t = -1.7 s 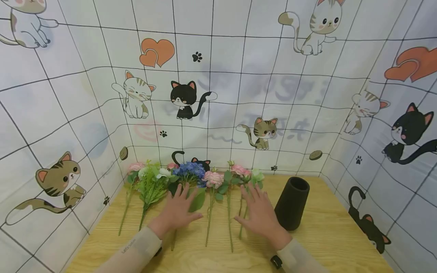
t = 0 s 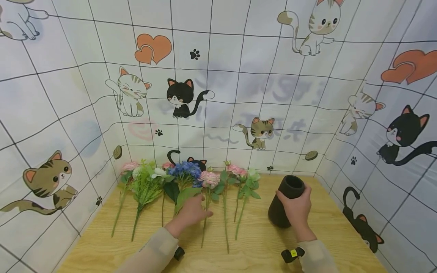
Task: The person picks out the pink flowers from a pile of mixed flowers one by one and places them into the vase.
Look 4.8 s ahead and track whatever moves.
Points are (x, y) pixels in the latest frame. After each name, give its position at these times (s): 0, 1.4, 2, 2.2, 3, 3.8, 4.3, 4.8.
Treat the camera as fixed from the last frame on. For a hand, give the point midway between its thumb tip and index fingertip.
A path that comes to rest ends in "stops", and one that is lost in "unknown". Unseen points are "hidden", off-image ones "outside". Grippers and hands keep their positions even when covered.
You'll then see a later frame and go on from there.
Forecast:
pink rose stem: (208, 198) (208, 198) (207, 198) (207, 196) (206, 187) (205, 181) (207, 177) (208, 176)
left hand: (212, 207) (206, 224) (205, 223) (204, 221) (205, 213) (206, 205) (209, 202) (210, 202)
right hand: (292, 186) (288, 179) (288, 179) (288, 179) (288, 179) (290, 177) (292, 175) (295, 174)

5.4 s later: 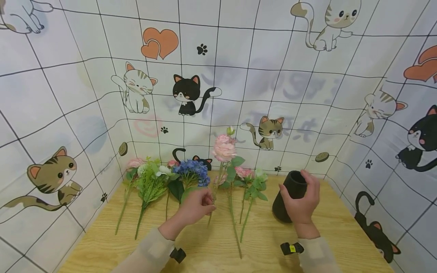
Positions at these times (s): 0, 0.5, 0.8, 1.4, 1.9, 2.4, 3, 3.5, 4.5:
pink rose stem: (218, 177) (223, 181) (225, 183) (231, 187) (236, 190) (239, 193) (241, 195) stops
left hand: (218, 206) (221, 208) (223, 209) (228, 214) (231, 218) (233, 222) (234, 225) stops
right hand: (294, 177) (269, 185) (257, 190) (241, 200) (241, 199) (240, 200) (240, 202) stops

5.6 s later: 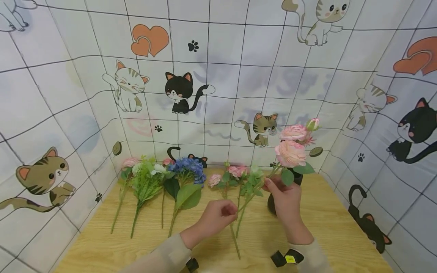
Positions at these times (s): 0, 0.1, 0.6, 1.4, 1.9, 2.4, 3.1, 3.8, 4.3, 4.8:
pink rose stem: (272, 174) (278, 172) (307, 165) (333, 164) (340, 165) (344, 166) (328, 164) (308, 166) (300, 166) (295, 167)
left hand: (241, 216) (244, 215) (259, 208) (276, 189) (282, 187) (285, 189) stops
right hand: (269, 181) (274, 178) (299, 169) (325, 165) (332, 164) (336, 164) (319, 166) (304, 170) (299, 172) (299, 172)

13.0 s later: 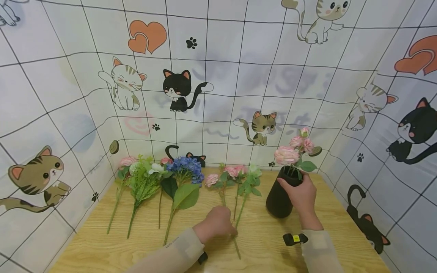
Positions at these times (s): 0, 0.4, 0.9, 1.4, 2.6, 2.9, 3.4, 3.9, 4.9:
pink rose stem: (223, 195) (224, 191) (224, 188) (221, 183) (223, 167) (223, 164) (224, 159) (225, 155) (229, 157)
left hand: (234, 231) (227, 228) (217, 219) (211, 215) (211, 202) (216, 200) (217, 197) (220, 194) (225, 194)
right hand: (293, 174) (293, 174) (293, 174) (292, 174) (293, 174) (293, 174) (293, 173) (296, 172) (311, 166)

